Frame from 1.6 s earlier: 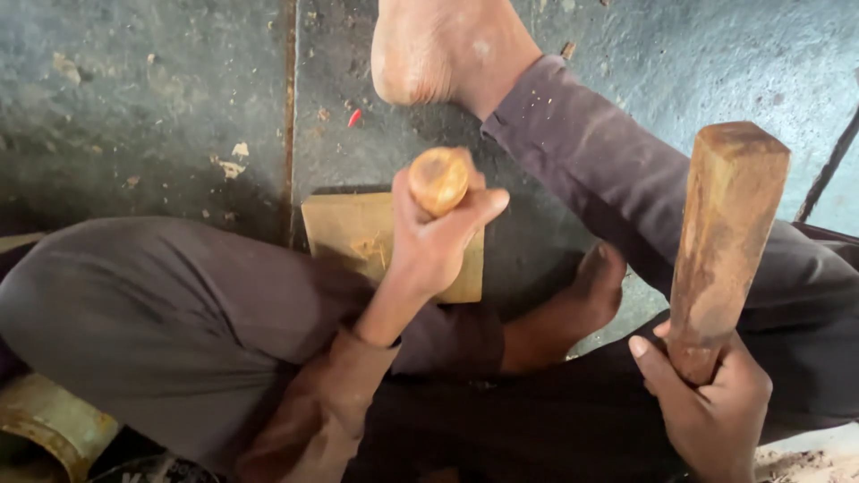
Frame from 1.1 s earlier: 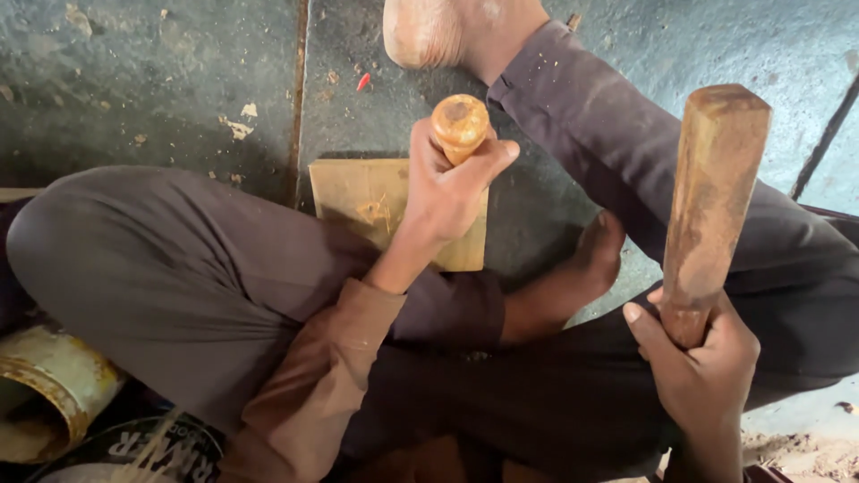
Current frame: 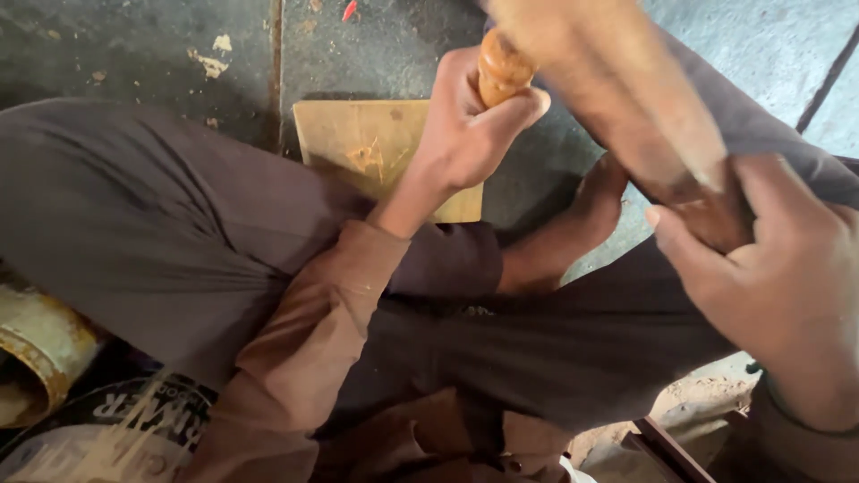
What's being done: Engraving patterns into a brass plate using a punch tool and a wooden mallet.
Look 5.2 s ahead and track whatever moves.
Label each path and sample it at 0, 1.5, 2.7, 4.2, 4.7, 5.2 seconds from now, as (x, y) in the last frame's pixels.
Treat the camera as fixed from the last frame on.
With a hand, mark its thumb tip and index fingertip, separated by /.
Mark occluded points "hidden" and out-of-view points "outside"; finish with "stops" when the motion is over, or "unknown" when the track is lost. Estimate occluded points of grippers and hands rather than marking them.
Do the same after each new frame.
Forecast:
wooden-handled engraving chisel: (501, 72) (450, 19) (394, 37) hidden (445, 64) (467, 63)
wooden mallet: (631, 107) (673, 150) (645, 147) (637, 150) (722, 136) (708, 89)
left hand: (537, 93)/(522, 104) (506, 30)/(482, 67) (446, 17)/(449, 44) (504, 32)/(478, 71) (506, 44)/(499, 62) (511, 39)/(495, 78)
right hand: (659, 206)/(713, 191) (635, 256)/(665, 241) (617, 254)/(645, 238) (612, 254)/(642, 235) (651, 241)/(680, 236) (696, 172)/(708, 156)

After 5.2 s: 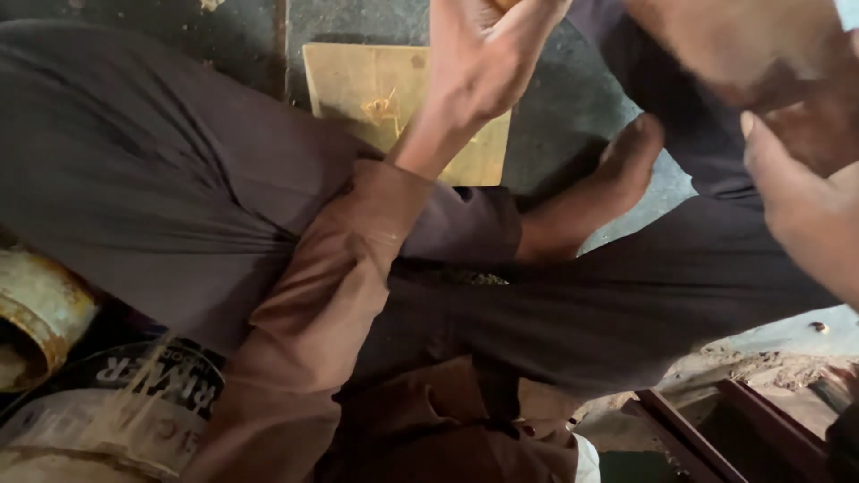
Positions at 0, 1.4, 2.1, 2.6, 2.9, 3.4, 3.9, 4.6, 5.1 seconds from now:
wooden-handled engraving chisel: (502, 4) hidden hidden hidden outside outside outside outside outside
wooden mallet: (758, 54) (762, 44) (785, 7) (720, 11) (760, 12) (753, 16) (719, 11) (697, 3) outside
right hand: (734, 145)/(747, 130) (765, 107)/(790, 70) (755, 69)/(788, 31) (723, 66)/(740, 19) (732, 59)/(774, 21) (753, 69)/(784, 25) (744, 76)/(772, 18) (735, 62)/(773, 20) (707, 67)/(767, 40)

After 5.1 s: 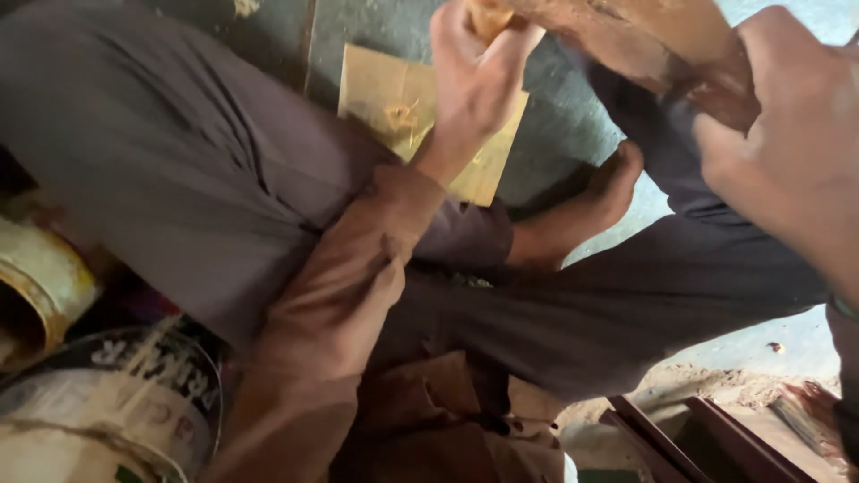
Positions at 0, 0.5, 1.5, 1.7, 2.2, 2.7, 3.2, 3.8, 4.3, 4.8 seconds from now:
wooden-handled engraving chisel: (489, 21) (464, 21) (452, 42) (443, 47) (434, 42) hidden hidden hidden hidden hidden
wooden mallet: (638, 38) (611, 37) (583, 16) (567, 22) (554, 7) (526, 21) (511, 23) (458, 36) (450, 71) (484, 58)
left hand: (528, 25)/(512, 42) (509, 21)/(493, 30) (491, 26)/(471, 27) (483, 32)/(470, 35) (472, 30)/(458, 33) (457, 42)/(443, 34) (434, 55)/(413, 48) (439, 65)/(435, 71) (441, 70)/(429, 68) (434, 72)/(429, 73)
right hand: (685, 99)/(732, 79) (689, 119)/(736, 82) (722, 119)/(762, 78) (707, 91)/(742, 54) (726, 68)/(741, 27) (688, 71)/(688, 16) (702, 57)/(704, 3) (695, 69)/(691, 17) (694, 73)/(683, 50) (748, 44)/(739, 38)

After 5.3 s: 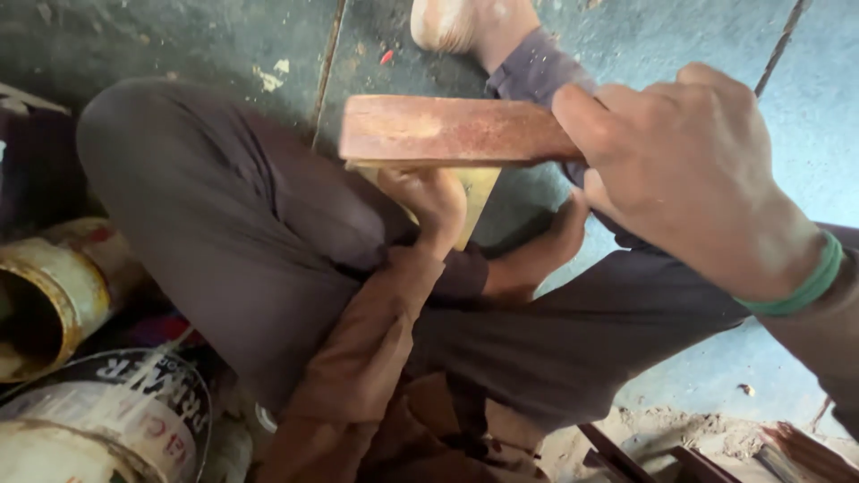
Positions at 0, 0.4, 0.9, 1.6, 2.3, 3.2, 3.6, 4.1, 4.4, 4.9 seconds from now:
wooden-handled engraving chisel: hidden (375, 146) (486, 98) (509, 83) (563, 148) (465, 142) (465, 137) (533, 86) (554, 83) (568, 95)
wooden mallet: (459, 131) (727, 127) (771, 332) (761, 335) (791, 312) (821, 264) (827, 267) (812, 276) (800, 274) (799, 264)
engraved brass-coloured plate: (476, 192) (476, 192) (476, 192) (476, 192) (476, 192) (444, 206) (451, 203) (463, 195) stops
left hand: (424, 136)/(424, 142) (422, 116)/(411, 135) (523, 106)/(503, 128) (550, 92)/(523, 116) (559, 161)/(567, 129) (465, 164)/(448, 138) (456, 158)/(443, 137) (563, 111)/(546, 113) (584, 111)/(564, 113) (582, 126)/(568, 126)
right hand: (600, 144)/(606, 132) (676, 237)/(702, 241) (733, 338)/(749, 335) (755, 340)/(756, 342) (749, 307)/(759, 314) (693, 306)/(708, 303) (697, 304)/(712, 300) (702, 304)/(708, 309) (703, 300)/(710, 308) (699, 293)/(706, 295)

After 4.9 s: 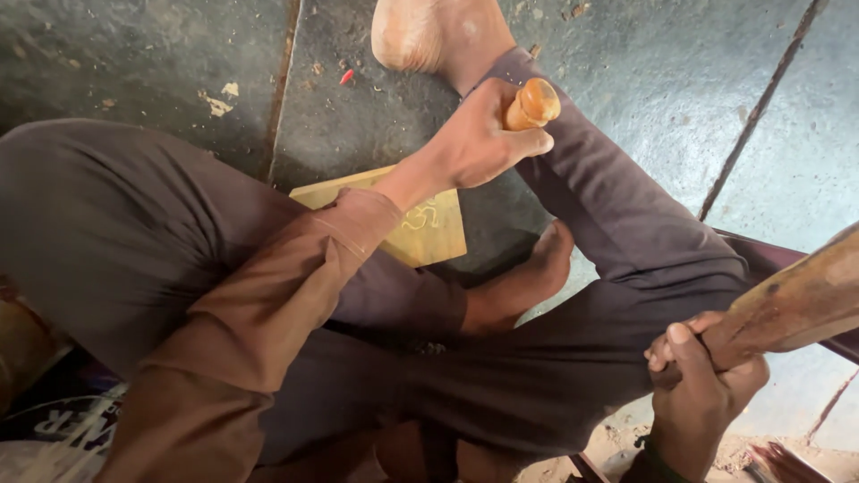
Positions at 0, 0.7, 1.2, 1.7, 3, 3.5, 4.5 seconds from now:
wooden-handled engraving chisel: (530, 107) (531, 105) (516, 111) (526, 108) (510, 102) (506, 104) (458, 61)
wooden mallet: (792, 303) (773, 286) (607, 157) (672, 145) (590, 142) (587, 142) (741, 192)
left hand: (546, 143)/(532, 142) (545, 140)/(529, 137) (535, 140)/(517, 139) (531, 143)/(520, 139) (528, 134)/(517, 133) (525, 138)/(512, 139) (499, 83)/(483, 101)
right hand: (679, 331)/(687, 332) (668, 313)/(677, 322) (649, 252)/(673, 235) (661, 240)/(674, 205) (630, 228)/(647, 193) (615, 237)/(646, 187) (702, 282)/(680, 288)

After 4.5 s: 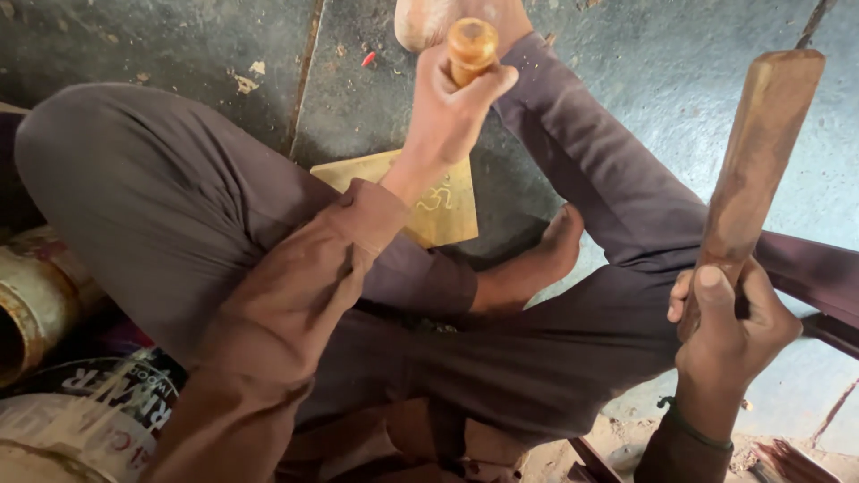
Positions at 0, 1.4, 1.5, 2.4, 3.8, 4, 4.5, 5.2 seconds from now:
wooden-handled engraving chisel: (470, 52) (390, 95) (384, 95) (381, 95) (421, 95) (416, 115) (390, 98) (390, 100)
wooden mallet: (749, 177) (739, 168) (739, 169) (727, 176) (714, 180) (712, 177) stops
left hand: (509, 73)/(494, 91) (433, 89)/(422, 107) (433, 88)/(420, 106) (430, 88)/(414, 115) (466, 111)/(451, 125) (462, 125)/(442, 137) (444, 106)/(426, 117) (445, 107)/(430, 120)
right hand: (710, 266)/(689, 274) (700, 261)/(689, 273) (700, 264)/(687, 271) (693, 259)/(684, 258) (685, 256)/(682, 254) (684, 254)/(677, 254) (679, 252)/(680, 245) (677, 254)/(676, 264)

